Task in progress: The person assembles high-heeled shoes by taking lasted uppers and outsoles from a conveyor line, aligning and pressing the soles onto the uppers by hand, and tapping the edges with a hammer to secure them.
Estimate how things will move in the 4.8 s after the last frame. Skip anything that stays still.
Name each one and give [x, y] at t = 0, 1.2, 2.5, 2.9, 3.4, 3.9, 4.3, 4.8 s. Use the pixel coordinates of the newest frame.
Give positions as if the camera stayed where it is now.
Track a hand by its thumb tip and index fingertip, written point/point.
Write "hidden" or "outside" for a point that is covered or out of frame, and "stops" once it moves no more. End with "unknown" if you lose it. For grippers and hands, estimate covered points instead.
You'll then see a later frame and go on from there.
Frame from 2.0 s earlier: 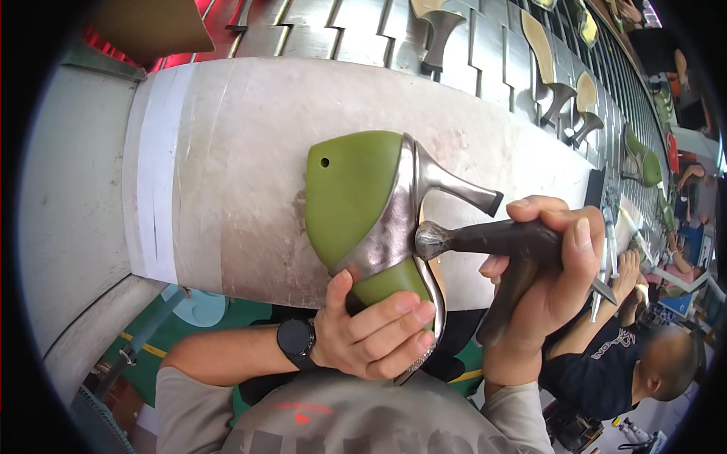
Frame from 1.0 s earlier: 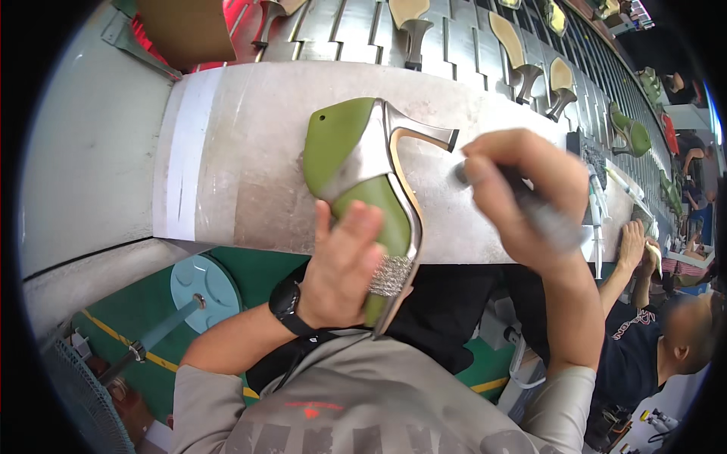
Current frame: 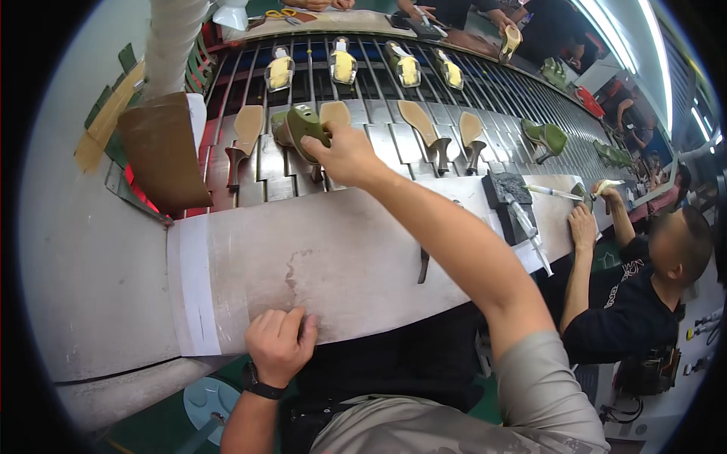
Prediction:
high-heeled shoe on green last: [301, 131] [317, 131] stops
shoe upper on green last: [450, 70] hidden [271, 263] [285, 286] [226, 211] [276, 234] [341, 241] [367, 255]
tan outsole with silver heel: [471, 138] [448, 62] [369, 235] [362, 253] [359, 242] [402, 317] [425, 349] [372, 398]
left hand: [310, 315]/[302, 310] [294, 339]/[287, 332] [308, 344]/[269, 323] [326, 355]/[292, 334] [179, 269]/[170, 224] [186, 256]/[229, 229] [316, 292]/[318, 227] [342, 449]/[368, 329]
right hand: [313, 138]/[326, 134] [445, 76]/[456, 64] [377, 208]/[391, 192] [366, 261]/[354, 280] [347, 275]/[359, 265] [457, 360]/[436, 336] [410, 369]/[395, 352] [381, 406]/[357, 411]

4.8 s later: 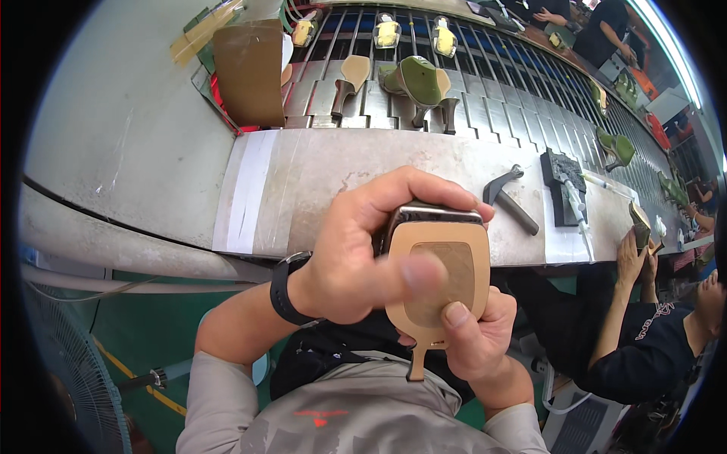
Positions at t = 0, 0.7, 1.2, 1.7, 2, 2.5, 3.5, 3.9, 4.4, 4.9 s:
shoe upper on green last: [432, 218] [431, 233] [419, 227] [447, 224] [457, 211] [410, 267] [365, 240] [368, 239] [384, 241] [442, 237]
tan outsole with silver heel: [437, 289] [436, 293] [463, 255] [500, 235] [498, 245] [422, 337] [319, 280] [312, 281] [336, 282] [453, 217]
left hand: [437, 254]/[462, 192] [446, 278]/[464, 216] [427, 138]/[486, 159] [484, 152]/[508, 132] [479, 209]/[502, 154] [415, 298]/[397, 276] [311, 214]/[300, 189] [303, 214]/[293, 188] [336, 212]/[322, 182] [359, 156]/[395, 169]
right hand: [444, 299]/[415, 306] [439, 309]/[412, 308] [485, 261]/[441, 269] [521, 221]/[481, 216] [522, 242]/[475, 241] [412, 348]/[410, 346] [368, 299]/[389, 296] [368, 294]/[394, 301] [391, 295]/[426, 265] [534, 241]/[522, 222]

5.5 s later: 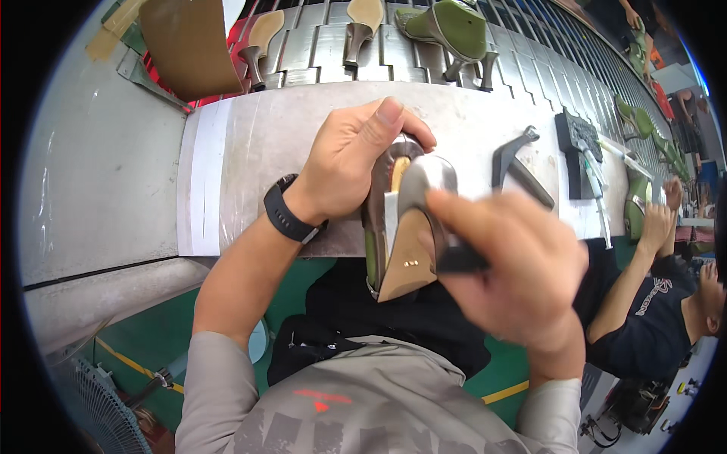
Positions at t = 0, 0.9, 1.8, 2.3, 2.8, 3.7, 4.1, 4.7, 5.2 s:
shoe upper on green last: [384, 210] [372, 194] [393, 202] [393, 210] [403, 205] [401, 168] [407, 177] [407, 176] [417, 176]
tan outsole with silver heel: [413, 233] [403, 208] [424, 201] [422, 198] [432, 189] [421, 194] [415, 219] [410, 231] [417, 225]
left hand: [392, 94]/[428, 144] [404, 88]/[417, 110] [401, 68]/[427, 104] [398, 70]/[427, 98] [399, 67]/[430, 95] [384, 226]/[362, 159] [387, 247]/[398, 184] [400, 244]/[408, 190] [385, 248]/[423, 181]
right hand: [438, 225]/[436, 188] [408, 162]/[411, 125] [397, 150]/[409, 159] [399, 176]/[407, 152] [419, 177]/[430, 137] [431, 207]/[450, 134] [411, 228]/[432, 141] [419, 211]/[433, 143] [430, 197]/[442, 145]

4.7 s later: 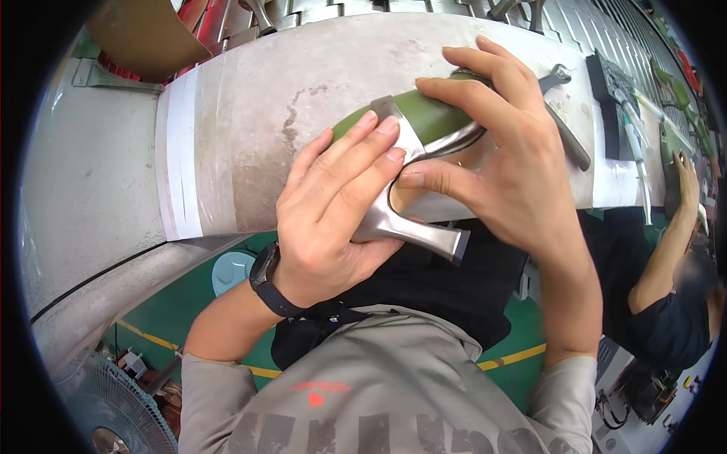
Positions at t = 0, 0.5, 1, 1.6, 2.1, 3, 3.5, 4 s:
dark cobbler's hammer: [560, 113] [560, 113] [560, 113] [560, 113] [555, 111] [617, 144] [596, 57] [560, 199]
shoe upper on green last: [403, 125] [417, 125] [421, 124] [430, 137] [453, 128] [470, 126] [475, 128] [483, 132]
tan outsole with silver heel: [411, 199] [421, 189] [430, 192] [434, 196] [459, 179] [485, 160] [493, 155] [480, 176]
left hand: [400, 214]/[403, 145] [383, 216]/[424, 131] [401, 214]/[434, 140] [447, 173]/[440, 80] [463, 160]/[463, 65] [468, 170]/[495, 46] [466, 180]/[488, 53] [469, 172]/[486, 58]
right hand: [423, 170]/[435, 80] [438, 150]/[449, 82] [440, 176]/[442, 92] [474, 170]/[475, 74] [553, 131]/[558, 91] [561, 166]/[546, 128] [562, 48]/[543, 53] [512, 201]/[532, 153]

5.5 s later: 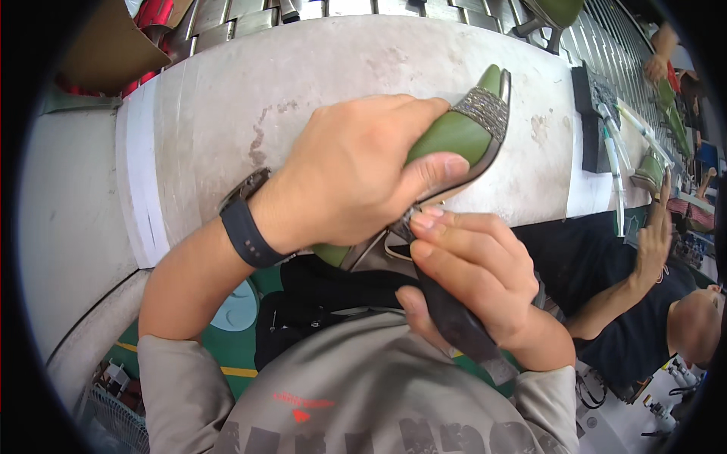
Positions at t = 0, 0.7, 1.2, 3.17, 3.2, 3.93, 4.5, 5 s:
dark cobbler's hammer: [452, 309] [510, 263] [579, 160] [542, 259] [547, 253] [519, 300] [509, 328] [512, 283]
shoe upper on green last: [432, 153] [419, 150] [459, 153] [362, 178] [361, 175] [360, 172] [362, 175] [360, 163]
tan outsole with silver heel: [437, 202] [417, 199] [450, 192] [396, 152] [395, 150] [406, 150] stops
left hand: [445, 163]/[444, 107] [449, 155]/[442, 96] [468, 181]/[470, 86] [422, 247]/[414, 210] [420, 247]/[411, 211] [409, 235]/[427, 213] stops
right hand: [408, 273]/[424, 239] [472, 230]/[496, 196] [559, 118]/[544, 102] [550, 278]/[518, 221] [551, 271]/[519, 215] [470, 315]/[475, 265] [492, 355]/[497, 308] [481, 297]/[493, 248]

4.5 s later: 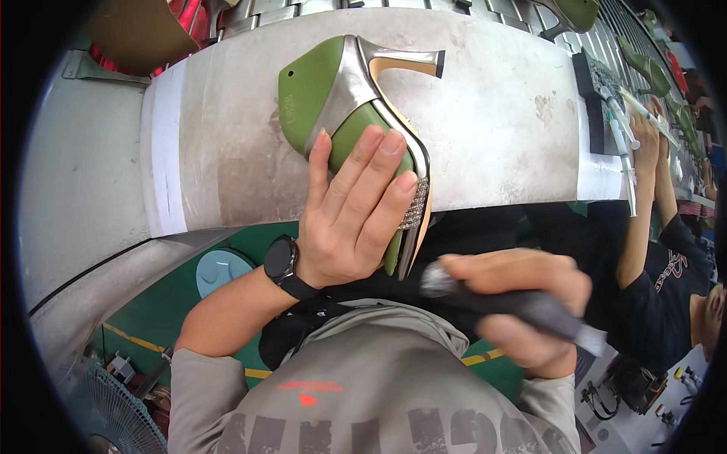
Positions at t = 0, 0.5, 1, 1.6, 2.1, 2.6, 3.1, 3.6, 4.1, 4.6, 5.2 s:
dark cobbler's hammer: [511, 306] [511, 246] [538, 101] [522, 78] [499, 42] [515, 59] [541, 112] [548, 114] stops
shoe upper on green last: [354, 136] [354, 129] [379, 136] [398, 136] [404, 133] [410, 142] [394, 140] outside outside stops
tan outsole with silver heel: [403, 123] [409, 129] [428, 148] [432, 151] [441, 151] [452, 165] [438, 151] [481, 21] [457, 5] stops
left hand: [405, 199]/[414, 168] [404, 204]/[415, 172] [432, 222]/[445, 198] [393, 193]/[392, 33] [403, 206]/[396, 34] [407, 210]/[405, 38] [390, 189]/[461, 100] [494, 4]/[486, 3] [463, 114]/[461, 100] [460, 130]/[461, 110] [454, 129]/[449, 104]
right hand: [489, 330]/[494, 275] [475, 260]/[487, 207] [497, 98]/[489, 111] [539, 13]/[512, 32] outside/[481, 4] outside/[493, 18] [548, 149]/[542, 110] [504, 37]/outside outside outside outside

